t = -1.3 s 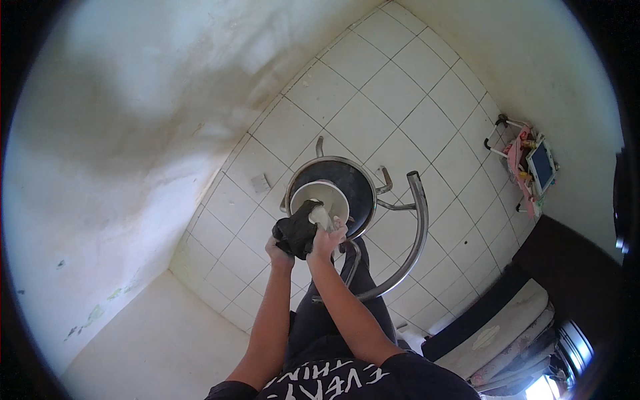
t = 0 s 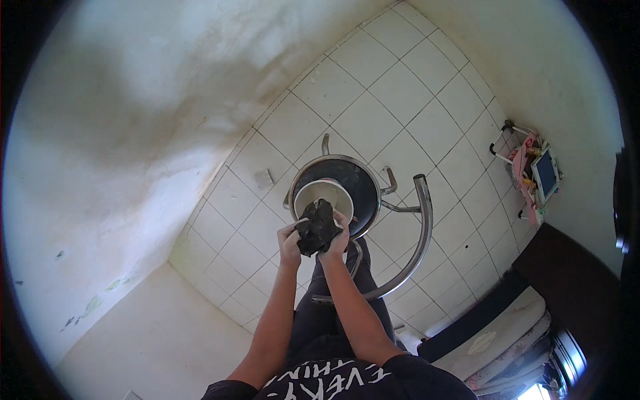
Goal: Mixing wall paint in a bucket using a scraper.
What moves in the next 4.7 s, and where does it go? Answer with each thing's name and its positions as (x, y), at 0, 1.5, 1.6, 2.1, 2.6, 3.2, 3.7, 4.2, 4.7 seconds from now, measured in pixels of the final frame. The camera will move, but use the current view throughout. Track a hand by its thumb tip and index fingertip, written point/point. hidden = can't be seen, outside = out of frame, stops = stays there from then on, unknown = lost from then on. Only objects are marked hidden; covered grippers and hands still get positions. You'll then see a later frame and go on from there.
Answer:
black plastic bag of white powder: (318, 228) (309, 229) (309, 230) (302, 231) (300, 229) (308, 235) (308, 229) (312, 230) (312, 224)
left hand: (300, 232)/(308, 220) (292, 235)/(303, 223) (294, 237)/(303, 225) (284, 233)/(295, 217) (284, 221)/(300, 211) (286, 225)/(301, 218) (284, 221)/(299, 215) stops
right hand: (342, 218)/(334, 210) (334, 221)/(331, 215) (334, 221)/(331, 215) (320, 233)/(324, 225) (304, 247)/(306, 232) (322, 244)/(326, 231) (334, 217)/(334, 209) (341, 215)/(343, 200) (330, 220)/(331, 213)

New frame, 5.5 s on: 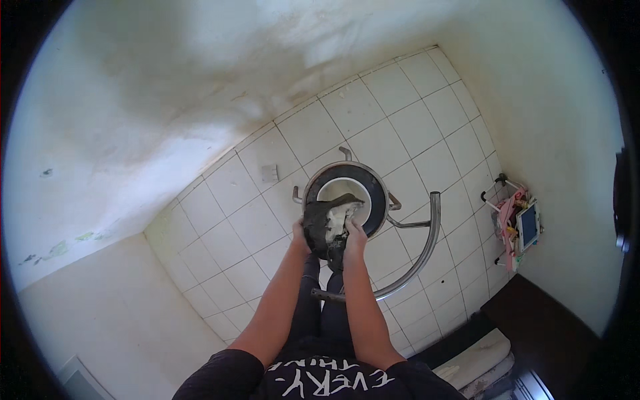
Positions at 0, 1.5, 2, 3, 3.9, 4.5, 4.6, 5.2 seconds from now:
black plastic bag of white powder: (329, 226) (324, 229) (312, 229) (326, 256) (417, 177) (416, 179) (417, 171) (421, 216)
left hand: (301, 213)/(316, 212) (308, 213)/(319, 209) (297, 210)/(312, 208) (328, 281)/(331, 271) (422, 206)/(422, 191) (424, 200)/(427, 187) (423, 202)/(425, 189) (424, 236)/(425, 217)
right hand: (345, 218)/(345, 214) (341, 250)/(339, 241) (327, 249)/(326, 243) (341, 276)/(341, 265) (440, 194)/(437, 191) (446, 187)/(442, 182) (446, 191)/(441, 185) (438, 226)/(440, 214)

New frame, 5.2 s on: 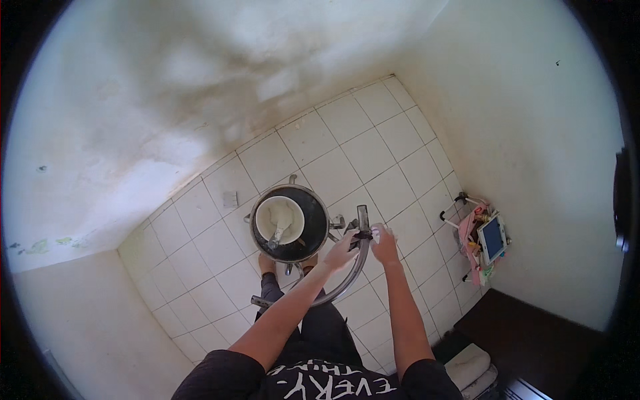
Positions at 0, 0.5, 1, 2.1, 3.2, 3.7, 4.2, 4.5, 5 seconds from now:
metal scraper with dark handle: (278, 233) (278, 233) (285, 227) (281, 234) (287, 221) (297, 225) (274, 238) (293, 222) (281, 233)
left hand: (357, 249)/(357, 231) (304, 243)/(308, 235) (262, 234)/(258, 227) (268, 236)/(263, 217) stops
right hand: (373, 240)/(373, 228) (321, 244)/(320, 233) (282, 242)/(281, 231) (281, 237)/(286, 234) (285, 225)/(286, 218) (295, 230)/(296, 223) (278, 243)/(276, 236) (292, 225)/(293, 219) (281, 239)/(282, 232)

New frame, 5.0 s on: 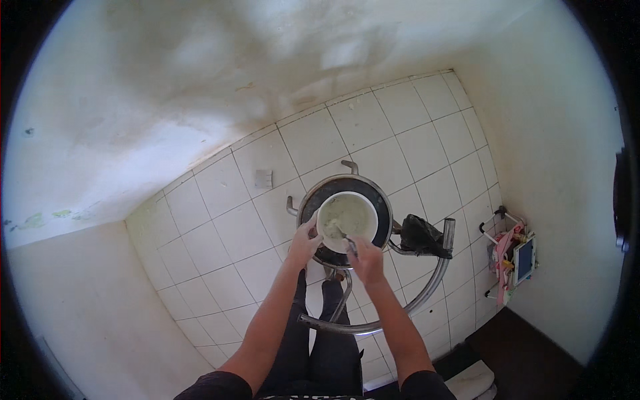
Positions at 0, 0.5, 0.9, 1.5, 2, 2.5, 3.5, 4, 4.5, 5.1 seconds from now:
metal scraper with dark handle: (345, 237) (343, 230) (349, 223) (354, 215) (352, 233) (355, 245) (371, 235) (380, 265) (368, 236) (366, 223)
right hand: (345, 246)/(348, 237) (344, 228)/(348, 226) (352, 228)/(355, 223) (361, 230)/(359, 218) (363, 241)/(360, 233) (359, 266)/(360, 250) (382, 249)/(381, 241) (392, 277)/(391, 268) (377, 246)/(377, 235) (366, 232)/(373, 236)

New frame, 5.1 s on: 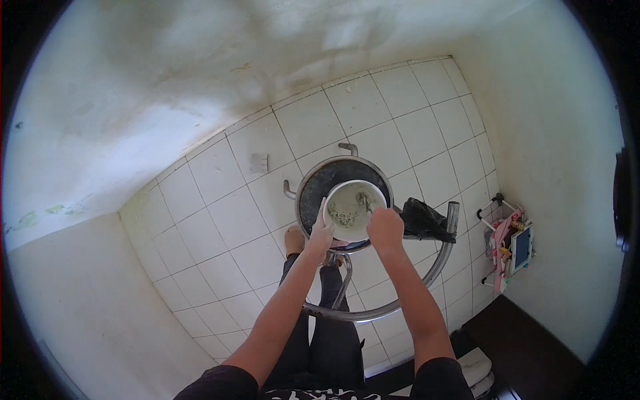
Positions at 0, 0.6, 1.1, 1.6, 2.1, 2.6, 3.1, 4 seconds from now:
metal scraper with dark handle: (367, 206) (369, 207) (371, 200) (365, 207) (368, 204) (366, 201) (353, 202) (347, 210)
right hand: (367, 215)/(374, 219) (368, 216)/(372, 217) (370, 215)/(372, 216) (367, 218)/(369, 217) (368, 217)/(371, 215) (365, 214)/(367, 214) (360, 214)/(363, 211) (355, 211)/(356, 210)

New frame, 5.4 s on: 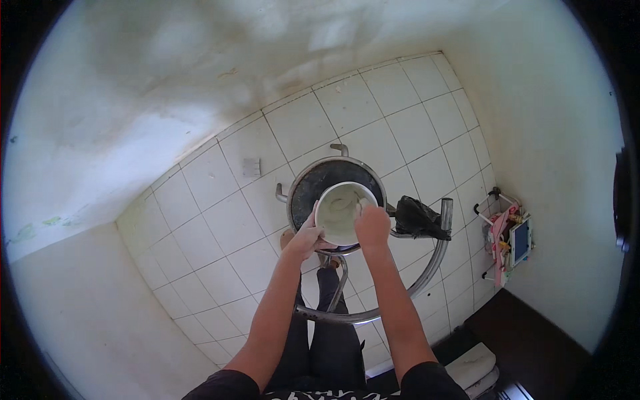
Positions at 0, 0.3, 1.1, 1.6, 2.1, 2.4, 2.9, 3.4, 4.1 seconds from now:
metal scraper with dark handle: (359, 206) (358, 205) (348, 205) (328, 220) (340, 214) (368, 210) (346, 237) (346, 259) (345, 226)
left hand: (324, 234)/(318, 204) (323, 236)/(317, 205) (324, 236)/(320, 207) (325, 232)/(324, 210) (323, 232)/(322, 204) (326, 235)/(318, 203) (318, 254)/(301, 212) (316, 261)/(315, 215) (297, 247)/(305, 223)
right hand: (353, 210)/(356, 211) (351, 211)/(356, 214) (352, 214)/(356, 214) (333, 228)/(335, 223) (343, 219)/(347, 210) (363, 219)/(369, 212) (359, 235)/(363, 239) (354, 253)/(366, 247) (337, 237)/(348, 222)

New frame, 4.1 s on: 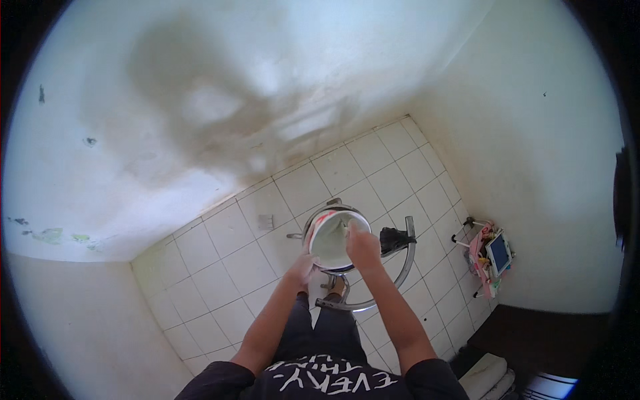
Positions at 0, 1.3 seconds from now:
white paint bucket: (338, 238) (343, 251)
metal scraper with dark handle: (346, 229) (353, 252)
left hand: (315, 260)/(319, 247) (328, 264)/(324, 246)
right hand: (342, 235)/(347, 228) (355, 257)/(355, 249)

